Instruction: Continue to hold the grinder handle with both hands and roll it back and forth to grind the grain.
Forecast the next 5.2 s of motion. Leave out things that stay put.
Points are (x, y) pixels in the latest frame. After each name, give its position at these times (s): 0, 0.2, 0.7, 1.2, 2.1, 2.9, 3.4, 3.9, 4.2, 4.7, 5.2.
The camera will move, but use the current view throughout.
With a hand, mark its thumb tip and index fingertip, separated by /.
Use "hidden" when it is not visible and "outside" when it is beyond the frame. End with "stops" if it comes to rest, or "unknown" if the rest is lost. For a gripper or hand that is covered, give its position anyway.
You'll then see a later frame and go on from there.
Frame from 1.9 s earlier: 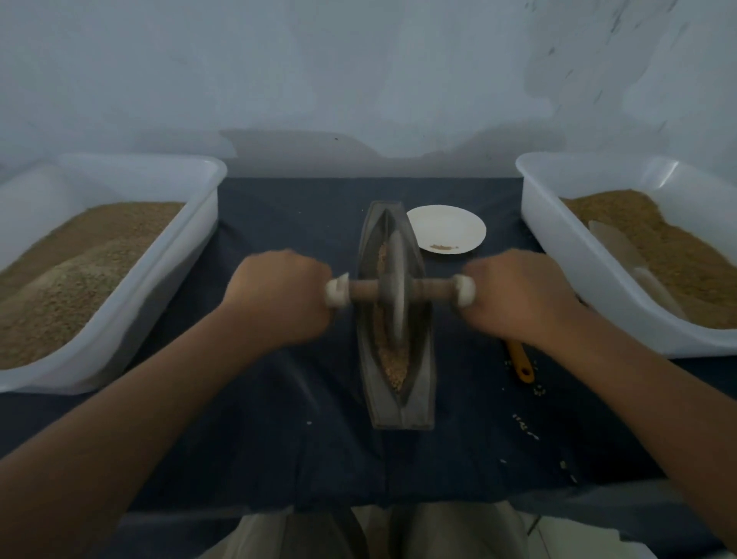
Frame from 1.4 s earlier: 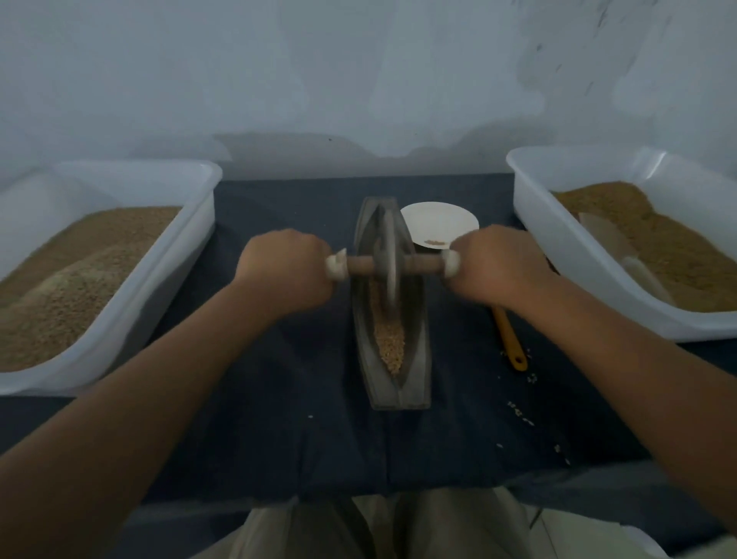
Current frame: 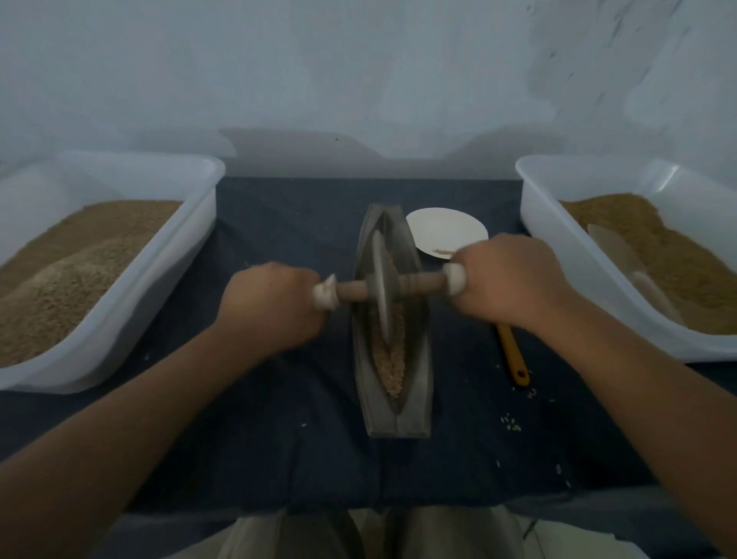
metal grinding wheel with wooden handles: (383, 288) (392, 244) (387, 252) (389, 272) (390, 308) (395, 244) (390, 263) (396, 288) (393, 284) (385, 254) (395, 241)
left hand: (323, 292)/(295, 308) (337, 247)/(317, 252) (332, 256)/(310, 264) (328, 275)/(302, 288) (317, 320)/(288, 323) (335, 252)/(314, 256) (328, 270)/(307, 278) (328, 287)/(305, 295) (328, 283)/(303, 295) (330, 260)/(310, 272) (341, 241)/(318, 249)
right hand: (445, 285)/(471, 293) (441, 250)/(461, 260) (438, 252)/(464, 261) (444, 268)/(471, 278) (465, 310)/(487, 316) (441, 246)/(463, 254) (444, 263)/(470, 269) (453, 289)/(480, 301) (451, 276)/(477, 290) (451, 246)/(470, 259) (441, 246)/(462, 253)

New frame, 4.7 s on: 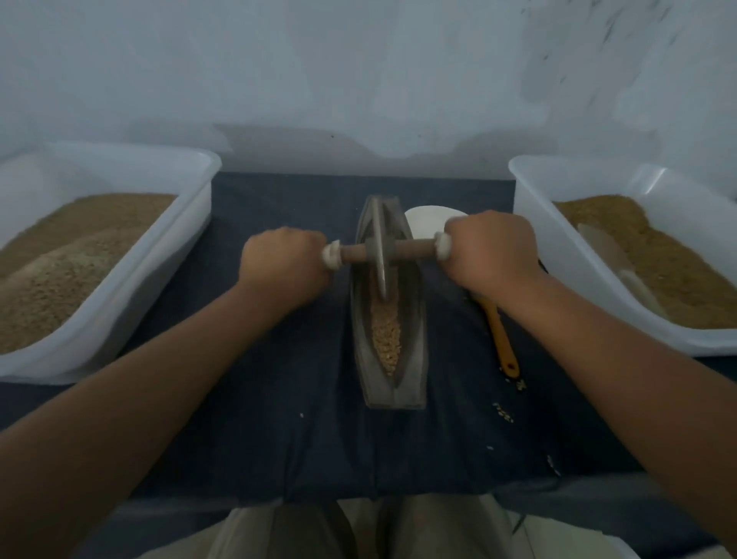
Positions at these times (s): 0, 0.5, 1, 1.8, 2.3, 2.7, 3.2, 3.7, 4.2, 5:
metal grinding wheel with wooden handles: (381, 250) (391, 237) (390, 233) (385, 301) (394, 273) (388, 237) (391, 249) (391, 280) (391, 305) (391, 253)
left hand: (327, 255)/(307, 266) (338, 237)/(315, 244) (344, 233)/(318, 242) (322, 297)/(290, 307) (323, 271)/(304, 276) (340, 236)/(315, 249) (335, 244)/(311, 259) (326, 275)/(302, 288) (323, 304)/(292, 319) (334, 257)/(310, 266)
right hand: (446, 243)/(465, 255) (437, 243)/(457, 250) (440, 234)/(455, 244) (453, 294)/(480, 312) (451, 269)/(474, 288) (436, 232)/(457, 243) (443, 247)/(464, 262) (450, 279)/(475, 292) (460, 290)/(488, 311) (446, 244)/(466, 260)

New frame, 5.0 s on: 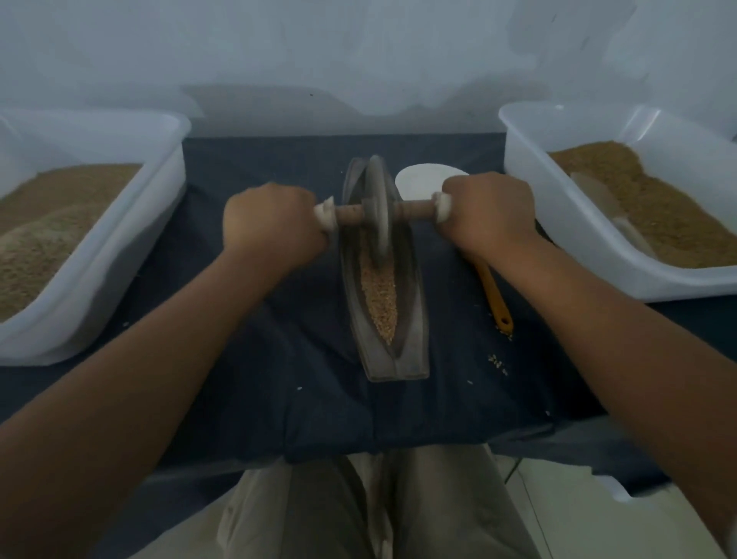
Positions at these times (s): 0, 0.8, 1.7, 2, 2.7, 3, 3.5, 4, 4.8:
metal grinding wheel with wooden handles: (379, 212) (380, 201) (382, 274) (374, 192) (378, 208) (381, 248) (390, 263) (390, 254) (372, 212)
left hand: (319, 220)/(295, 230) (319, 206)/(304, 211) (313, 275)/(281, 289) (328, 200)/(303, 206) (312, 218)/(298, 224) (310, 261)/(285, 271) (308, 275)/(285, 275) (312, 264)/(291, 266) (316, 219)/(294, 232)
right hand: (436, 199)/(457, 215) (430, 202)/(450, 207) (463, 265)/(488, 274) (432, 189)/(451, 200) (439, 208)/(455, 216) (451, 250)/(475, 253) (464, 280)/(456, 277) (456, 271)/(480, 273) (439, 206)/(457, 217)

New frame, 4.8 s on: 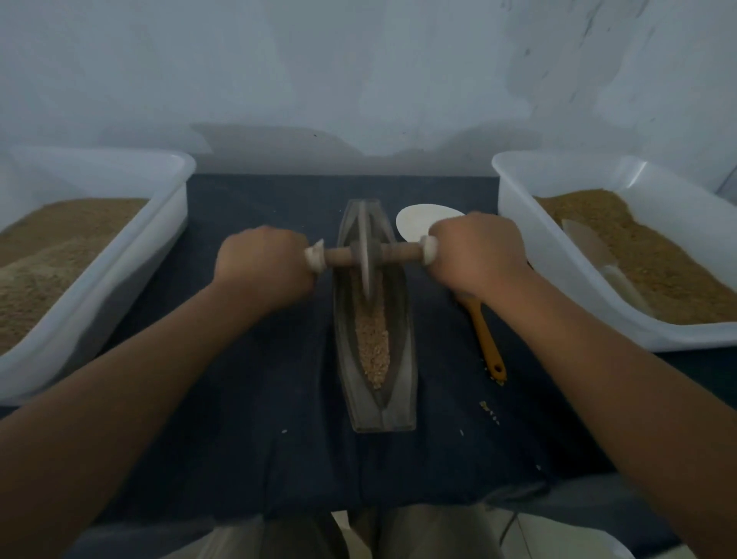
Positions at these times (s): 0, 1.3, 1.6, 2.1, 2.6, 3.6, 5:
metal grinding wheel with wooden handles: (366, 254) (373, 265) (367, 268) (366, 301) (373, 303) (377, 260) (370, 277)
left hand: (311, 259)/(288, 271) (306, 272)/(286, 280) (310, 274)/(283, 286) (297, 324)/(270, 330) (301, 312)/(271, 316) (305, 266)/(289, 267) (304, 282)/(278, 289)
right hand: (432, 249)/(450, 261) (430, 259)/(454, 275) (432, 261)/(455, 272) (434, 284)/(461, 294) (446, 307)/(468, 308) (432, 263)/(449, 278) (428, 270)/(453, 283)

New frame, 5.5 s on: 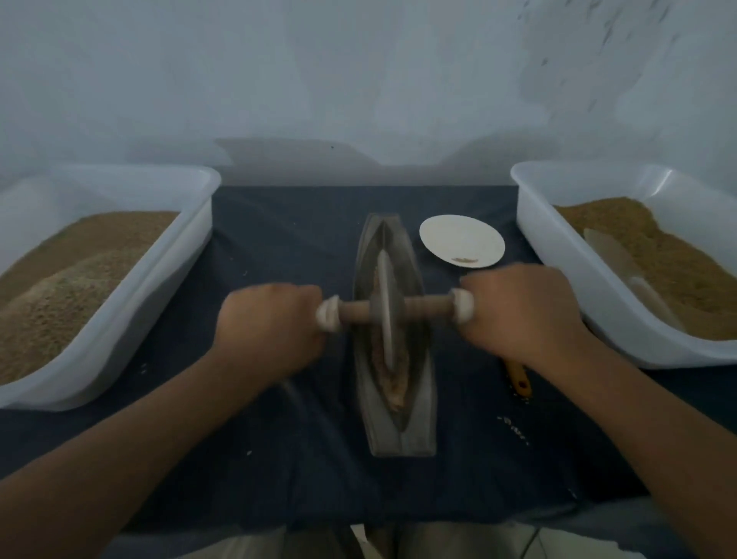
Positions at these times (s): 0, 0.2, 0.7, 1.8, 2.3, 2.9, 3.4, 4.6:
metal grinding wheel with wooden handles: (387, 310) (387, 251) (389, 260) (388, 278) (389, 290) (385, 270) (388, 299) (393, 268)
left hand: (315, 324)/(293, 327) (333, 253)/(316, 263) (335, 259)/(313, 273) (326, 278)/(306, 290) (323, 291)/(302, 304) (323, 280)/(308, 287) (320, 310)/(298, 314) (328, 277)/(311, 280)
right hand: (458, 302)/(485, 316) (444, 246)/(459, 262) (448, 256)/(463, 267) (455, 275)/(469, 285) (454, 278)/(473, 294) (451, 260)/(469, 273) (458, 295)/(479, 305) (447, 266)/(465, 279)

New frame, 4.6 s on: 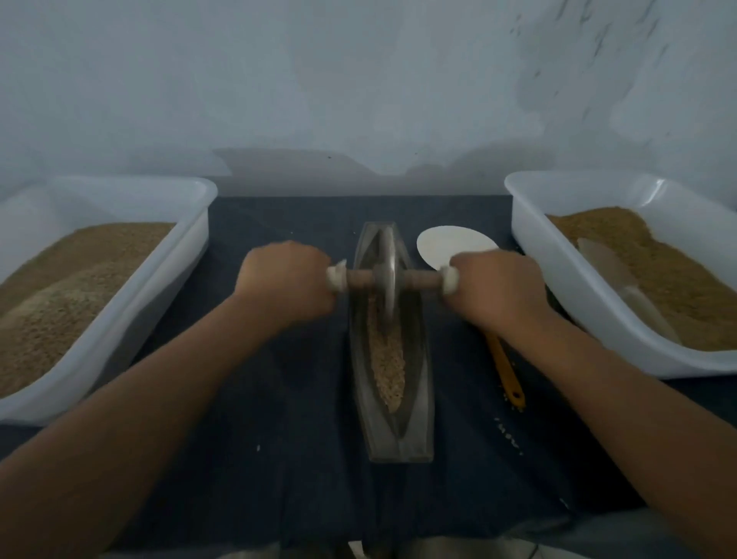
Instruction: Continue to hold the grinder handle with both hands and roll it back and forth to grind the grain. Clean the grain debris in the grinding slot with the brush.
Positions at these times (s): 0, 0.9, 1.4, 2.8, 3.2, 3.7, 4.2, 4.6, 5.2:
metal grinding wheel with wooden handles: (388, 279) (362, 303) (325, 262) (325, 259) (321, 255) (324, 256) (330, 260) (346, 271) (363, 284)
brush with orange handle: (500, 357) (500, 357) (488, 340) (390, 262) (430, 280) (413, 294) (446, 291) (537, 294) (510, 352)
left hand: (324, 289)/(306, 292) (315, 310)/(300, 339) (292, 310)/(297, 308) (294, 313)/(298, 304) (294, 312)/(297, 303) (297, 313)/(297, 307) (299, 309)/(303, 305) (308, 313)/(310, 312) (317, 303)/(300, 326)
right hand: (442, 277)/(460, 290) (499, 292)/(502, 309) (495, 345)/(491, 316) (385, 242)/(406, 266) (430, 227)/(452, 267) (405, 256)/(424, 287) (445, 253)/(457, 286) (531, 281)/(518, 285) (501, 303)/(495, 244)

